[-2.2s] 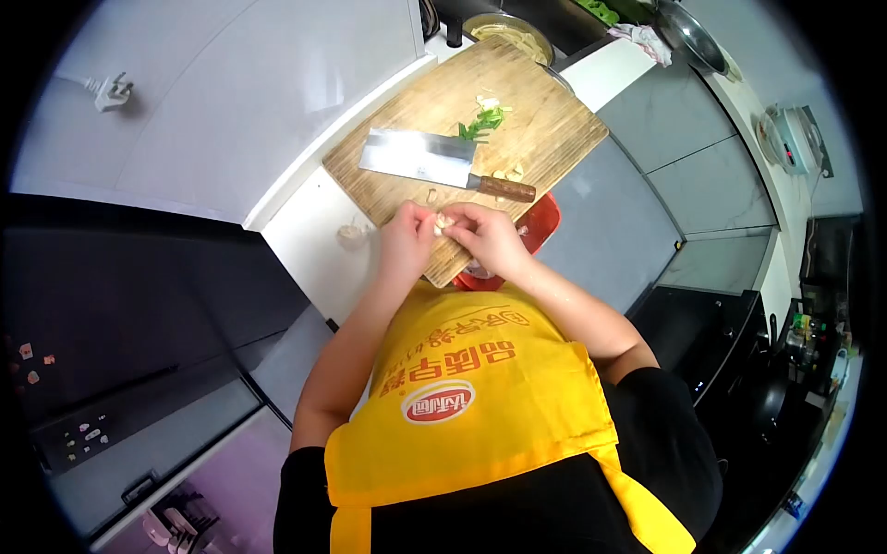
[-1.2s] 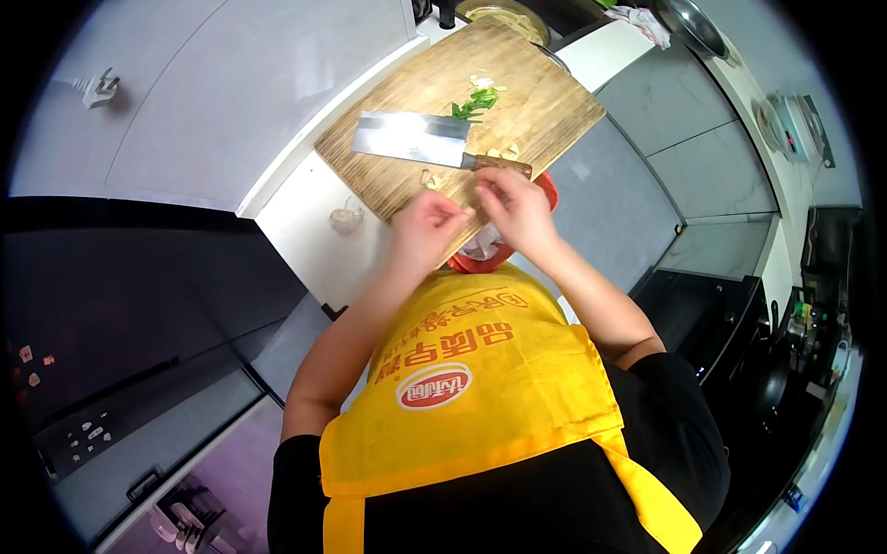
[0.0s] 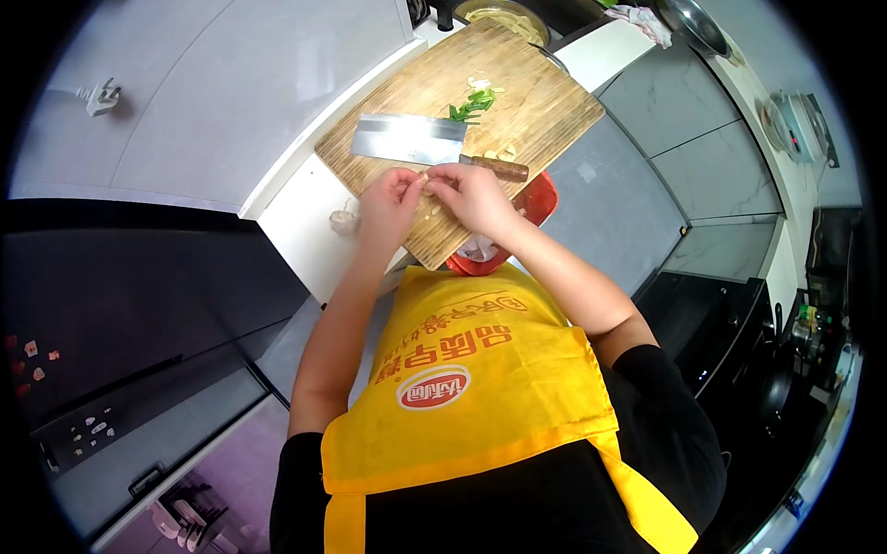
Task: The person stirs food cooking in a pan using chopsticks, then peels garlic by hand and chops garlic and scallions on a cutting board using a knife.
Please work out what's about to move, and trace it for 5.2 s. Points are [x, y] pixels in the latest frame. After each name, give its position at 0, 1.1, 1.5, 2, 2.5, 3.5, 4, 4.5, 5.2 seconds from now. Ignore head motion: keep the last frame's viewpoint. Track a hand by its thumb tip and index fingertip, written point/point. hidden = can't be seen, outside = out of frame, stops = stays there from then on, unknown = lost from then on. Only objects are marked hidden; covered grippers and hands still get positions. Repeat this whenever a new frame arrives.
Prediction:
steel cleaver with wooden handle: [427, 143] [427, 143] [427, 143] [427, 143] [425, 138] [489, 181] [455, 126] [458, 136] [458, 136]
garlic bulb: [342, 220] [342, 220] [342, 220] [342, 220] [342, 220] [342, 220] [349, 222] [398, 209] [399, 204]
crushed garlic clove: [423, 179] [443, 198] [430, 185] [430, 185] [432, 193] [461, 180] [473, 175] stops
left hand: [420, 185]/[417, 182] [439, 201]/[440, 188] [459, 224]/[461, 196] [362, 221]/[353, 200] [438, 206]/[432, 183] [375, 201]/[371, 188] [362, 233]/[342, 207] [423, 219]/[399, 191] [414, 219]/[389, 180]
right hand: [433, 186]/[434, 177] [451, 197]/[456, 201] [462, 212]/[463, 214] [493, 229]/[496, 214] [488, 168]/[479, 151] [544, 233]/[545, 209] [507, 178]/[502, 151] [412, 214]/[412, 196] [425, 200]/[417, 194]

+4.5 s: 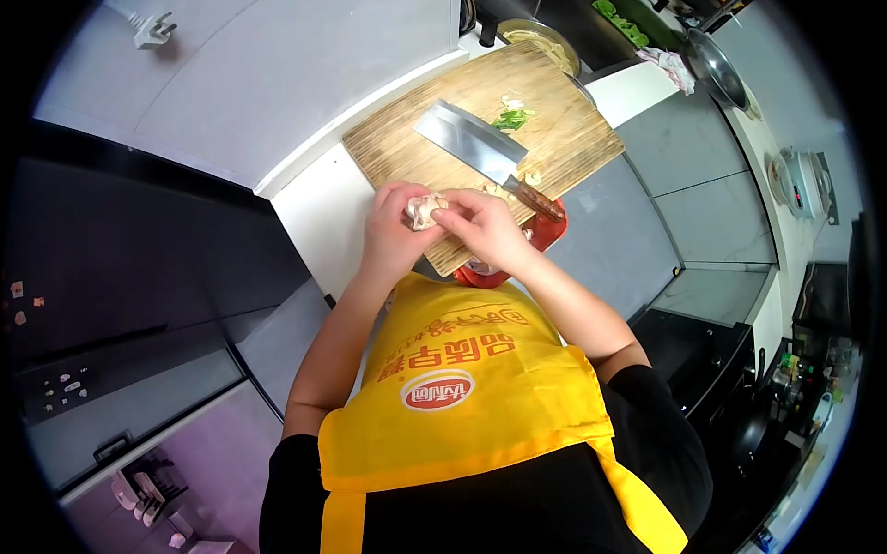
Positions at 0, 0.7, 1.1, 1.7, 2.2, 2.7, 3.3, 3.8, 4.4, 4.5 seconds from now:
garlic bulb: [424, 211] [423, 207] [430, 213] [437, 218] [438, 220] [439, 214] [434, 204] [429, 207] [440, 199] [437, 197]
left hand: [445, 224]/[427, 193] [434, 223]/[415, 182] [432, 231]/[424, 190] [443, 230]/[438, 205] [443, 232]/[439, 210] [444, 233]/[441, 200] [444, 218]/[437, 188] [434, 221]/[427, 189] [449, 210]/[440, 180] [445, 206]/[436, 179]
right hand: [437, 218]/[438, 201] [449, 206]/[441, 200] [444, 206]/[437, 189] [448, 211]/[444, 205] [447, 217]/[451, 210] [453, 216]/[443, 201] [443, 202]/[437, 192] [444, 200]/[431, 186] [458, 192]/[444, 181] [457, 190]/[447, 181]

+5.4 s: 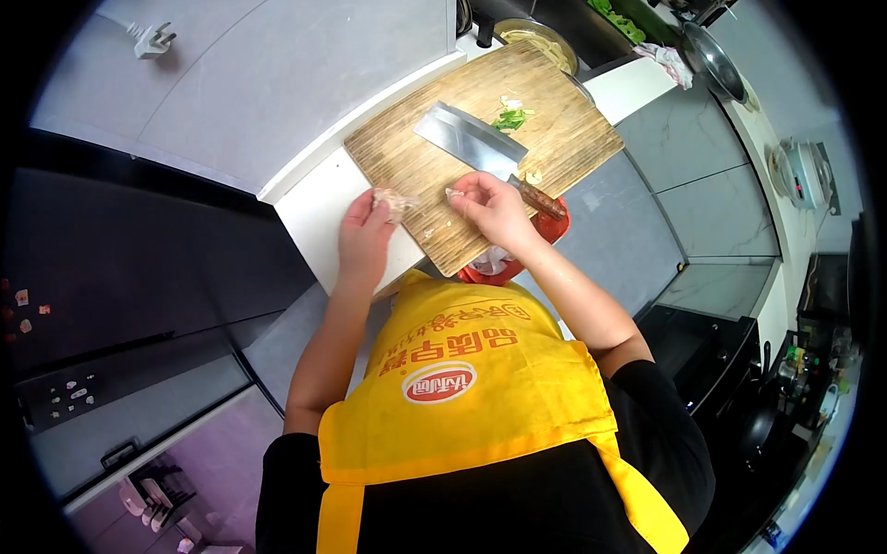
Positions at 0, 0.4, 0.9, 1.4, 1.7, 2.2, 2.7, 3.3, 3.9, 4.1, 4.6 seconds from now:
garlic bulb: [389, 205] [356, 217] [335, 211] stops
plump garlic clove: [453, 193] [459, 208] [495, 189] [520, 182] [532, 184] [515, 205] [488, 217] [470, 222] [497, 231] [502, 226] [463, 174]
left hand: [383, 203]/[383, 188] [370, 214]/[356, 197] [436, 230]/[435, 223] [477, 235]/[479, 231] [496, 227]/[492, 216] [494, 262]/[498, 250] [489, 226]/[480, 213] [459, 219]/[463, 225] [479, 232]/[481, 232] [491, 258]/[496, 250] [503, 247]/[501, 228]
right hand: [453, 203]/[451, 191] [463, 210]/[463, 199] [499, 190]/[494, 188] [531, 177]/[521, 178] [540, 179]/[531, 180] [525, 201]/[518, 193] [500, 221]/[499, 210] [480, 222]/[477, 217] [502, 232]/[494, 217] [500, 231]/[494, 217] [466, 208]/[462, 191]

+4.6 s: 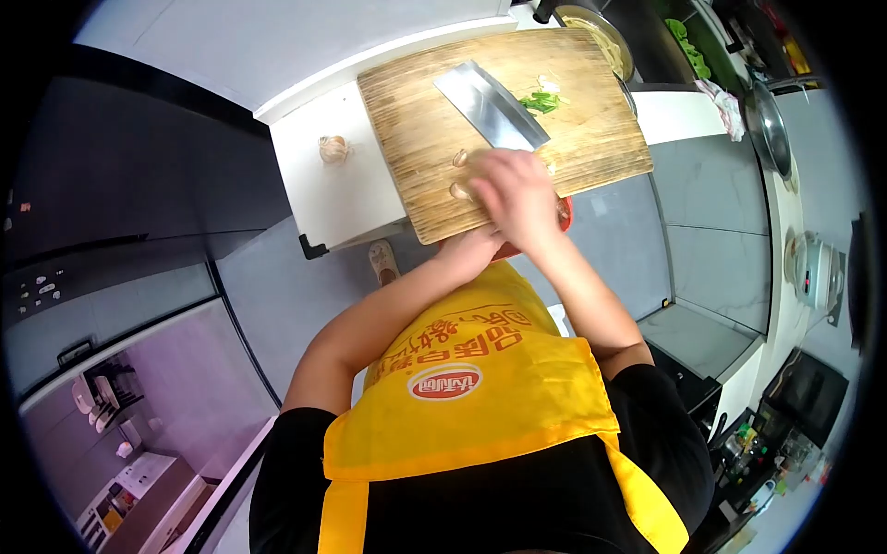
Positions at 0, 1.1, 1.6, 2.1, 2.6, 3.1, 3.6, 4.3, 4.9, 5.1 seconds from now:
steel cleaver with wooden handle: [503, 120] [503, 246] [501, 246] [561, 225] [524, 244] [521, 238] [583, 177] [600, 115] stops
small garlic clove: [460, 158] hidden hidden hidden [456, 191] [456, 188] [457, 185] [473, 182] [485, 184] [485, 185]
left hand: [505, 236]/[509, 215] [406, 133]/[406, 123] [392, 138]/[389, 129] [463, 214]/[463, 201] [454, 210]/[454, 198] [403, 178]/[400, 172] [465, 195]/[464, 173] [465, 176]/[464, 174] [476, 174]/[477, 171] [476, 175]/[476, 170]
right hand: [481, 186]/[483, 167] [525, 314]/[536, 305] [520, 313]/[527, 307] [554, 287]/[568, 284] [544, 310]/[552, 297] [534, 302]/[543, 296] [566, 242]/[584, 243] [480, 193]/[480, 183] [488, 194]/[490, 183] [489, 195]/[493, 187]

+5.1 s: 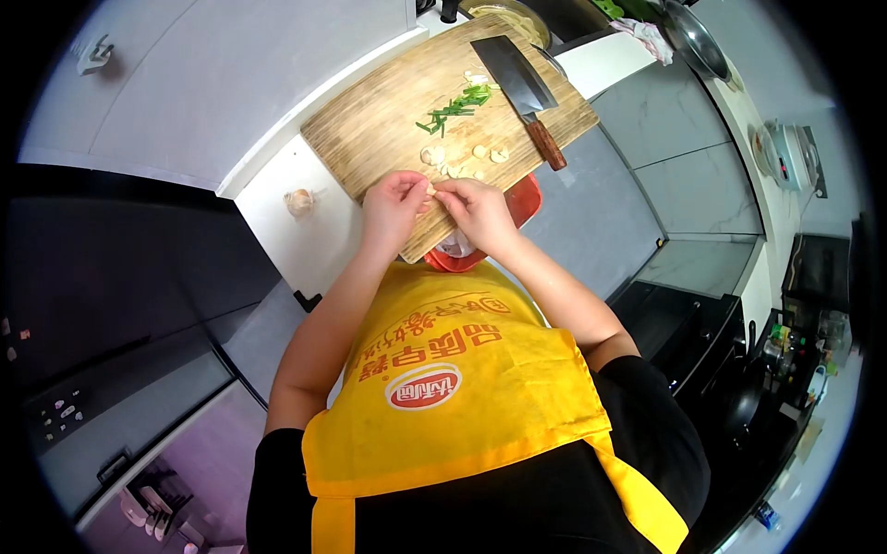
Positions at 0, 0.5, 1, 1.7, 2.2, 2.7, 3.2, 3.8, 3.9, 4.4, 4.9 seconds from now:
small garlic clove: [431, 188] [437, 194] [434, 196] [437, 188] [451, 185] [447, 193] [447, 196] [455, 197] [452, 194] [449, 193] [432, 189]
left hand: [425, 184]/[425, 180] [429, 185]/[432, 184] [430, 183]/[433, 187] [431, 196]/[429, 185] [448, 197]/[444, 183] [442, 198]/[437, 175] [438, 192]/[430, 175] [449, 194]/[451, 184] [449, 194]/[450, 183] [445, 191]/[447, 182] [436, 194]/[432, 185]
right hand: [441, 198]/[443, 189] [446, 200]/[443, 189] [448, 204]/[440, 193] [450, 189]/[452, 191] [462, 187]/[457, 190] [450, 196]/[451, 188] [457, 189]/[455, 183] [455, 193]/[449, 188] [456, 189]/[450, 185] [457, 187]/[453, 180] [485, 194]/[482, 193]

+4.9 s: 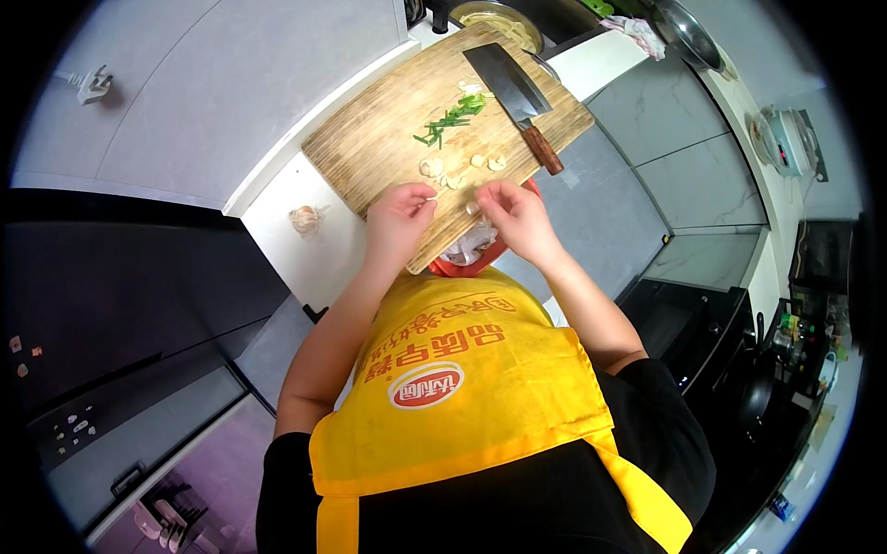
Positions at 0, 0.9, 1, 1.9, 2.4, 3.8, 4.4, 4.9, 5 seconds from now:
steel cleaver with wooden handle: [514, 96] [514, 96] [514, 96] [514, 96] [514, 96] [477, 178] [444, 192] [494, 160] [514, 154]
plump garlic clove: [431, 168] [416, 174] [419, 173] [418, 184] hidden hidden hidden hidden hidden
left hand: [435, 204]/[431, 196] [408, 174]/[409, 170] [411, 173]/[412, 170] [408, 191]/[421, 174] [420, 210]/[419, 191] [445, 202]/[441, 193] [443, 204]/[442, 195] [444, 193]/[441, 181] [452, 193]/[449, 184]
right hand: [483, 202]/[480, 200] [489, 236]/[485, 227] [463, 210]/[460, 198] [493, 231]/[491, 225] [489, 231]/[495, 231] [509, 229]/[514, 214] [488, 241]/[496, 234] [515, 214]/[519, 208] [528, 210]/[529, 204]

